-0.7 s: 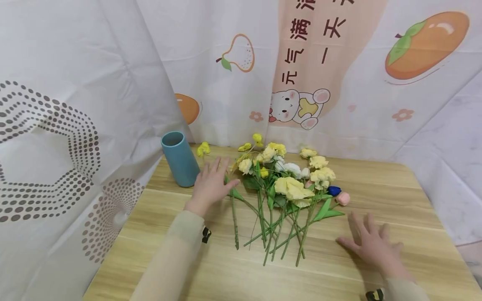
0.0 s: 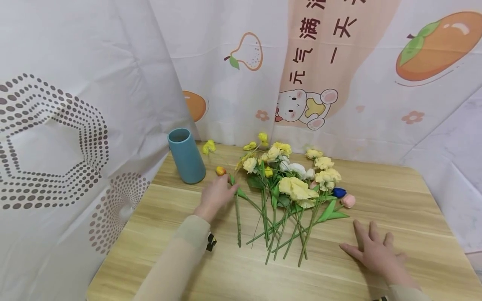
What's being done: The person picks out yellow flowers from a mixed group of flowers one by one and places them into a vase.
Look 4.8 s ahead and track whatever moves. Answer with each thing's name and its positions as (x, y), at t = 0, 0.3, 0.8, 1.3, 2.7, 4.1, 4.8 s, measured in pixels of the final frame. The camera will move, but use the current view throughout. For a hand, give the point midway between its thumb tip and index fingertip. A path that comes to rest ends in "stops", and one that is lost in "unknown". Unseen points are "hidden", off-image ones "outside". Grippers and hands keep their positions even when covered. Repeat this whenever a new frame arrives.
yellow three-bloom poppy stem: (236, 174) (235, 174) (234, 173) (226, 161) (266, 165) (213, 101) (190, 107)
left hand: (239, 186) (241, 185) (240, 181) (230, 169) (244, 153) (198, 115) (183, 127)

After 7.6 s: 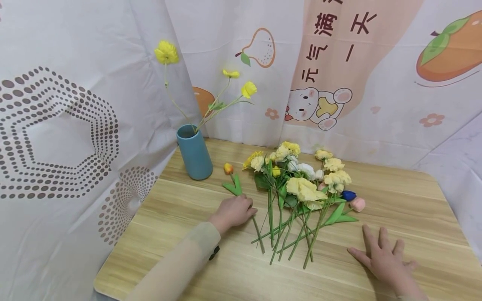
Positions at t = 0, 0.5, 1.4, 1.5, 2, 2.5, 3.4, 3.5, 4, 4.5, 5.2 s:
orange-yellow tulip: (242, 196) (232, 194) (219, 193) (218, 194) (213, 192) (237, 183) (203, 134) (196, 130) (180, 119) (173, 115) (173, 116)
left hand: (257, 212) (238, 209) (215, 203) (214, 203) (207, 198) (223, 176) (203, 136) (199, 134) (186, 128) (183, 128) (182, 127)

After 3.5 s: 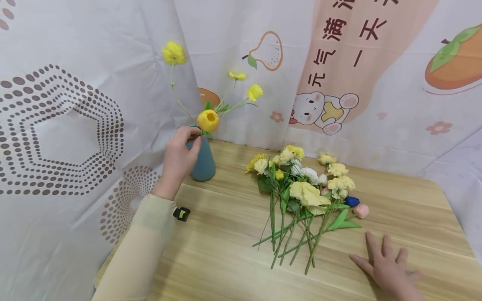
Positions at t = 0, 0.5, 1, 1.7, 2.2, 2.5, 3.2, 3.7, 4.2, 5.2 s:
orange-yellow tulip: (202, 131) (183, 119) (177, 115) (178, 116) (185, 129) (180, 129) stops
sunflower: (268, 188) (268, 188) (268, 188) (268, 188) (268, 188) (268, 188) (268, 188) (268, 188) (268, 185) (244, 182)
left hand: (205, 135) (191, 128) (189, 129) (187, 128) (183, 129) (186, 138) (269, 184) (284, 197) (282, 197) (248, 189)

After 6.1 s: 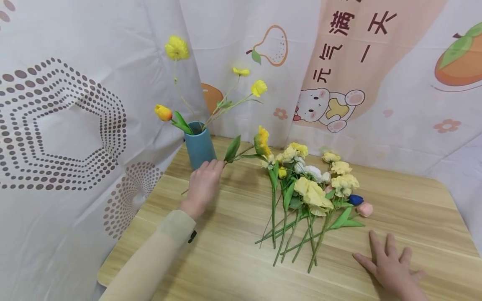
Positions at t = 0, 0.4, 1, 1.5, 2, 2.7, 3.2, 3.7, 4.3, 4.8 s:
sunflower: (227, 161) (245, 162) (255, 147) (222, 119) (201, 112) (188, 112) (189, 123) stops
left hand: (223, 167) (233, 163) (241, 143) (211, 127) (201, 123) (196, 124) (200, 134) (245, 162) (277, 194) (278, 198)

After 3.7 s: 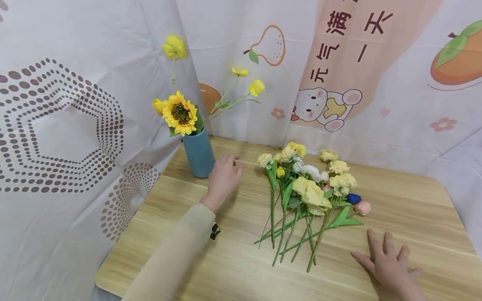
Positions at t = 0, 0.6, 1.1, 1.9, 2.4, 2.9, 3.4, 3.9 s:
cream tulip: (273, 186) (273, 186) (273, 186) (262, 186) (247, 182) (234, 178) (227, 167) (239, 160)
left hand: (243, 162) (275, 194) (277, 198) (262, 197) (246, 194) (233, 189) (222, 176) (226, 165)

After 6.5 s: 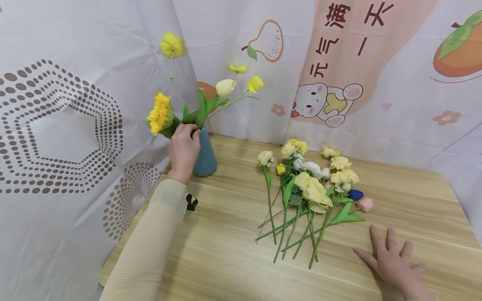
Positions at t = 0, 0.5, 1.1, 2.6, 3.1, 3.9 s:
cream tulip: (268, 190) (268, 190) (268, 190) (238, 181) (239, 180) (223, 177)
left hand: (201, 128) (202, 125) (204, 133) (238, 187) (240, 183) (224, 178)

